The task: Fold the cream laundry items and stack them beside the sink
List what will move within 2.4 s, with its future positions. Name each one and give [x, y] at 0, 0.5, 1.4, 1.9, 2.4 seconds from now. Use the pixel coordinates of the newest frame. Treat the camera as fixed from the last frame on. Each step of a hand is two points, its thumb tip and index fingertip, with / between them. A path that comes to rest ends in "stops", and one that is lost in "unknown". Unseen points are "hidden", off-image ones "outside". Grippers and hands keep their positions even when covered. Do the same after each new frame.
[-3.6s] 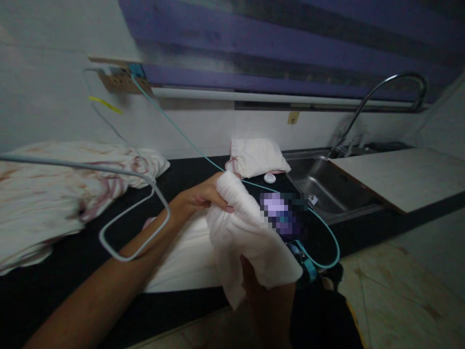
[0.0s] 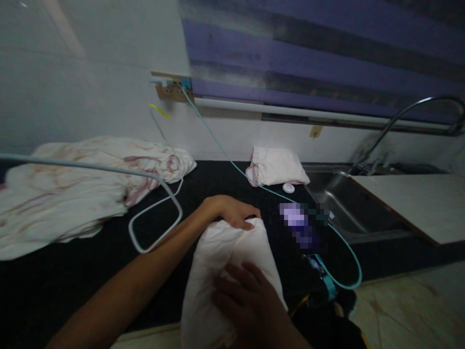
cream garment with pink trim: [231, 273] [250, 241] [271, 194] [283, 175] [274, 159]
left hand: [253, 231]/[260, 223] [261, 229]/[276, 226] [262, 170]/[266, 163] [268, 174]/[275, 163] [264, 153]/[257, 143]
right hand: [221, 306]/[210, 297] [278, 235]/[267, 216] [291, 163]/[284, 167] [291, 167]/[288, 165] [284, 151]/[289, 151]

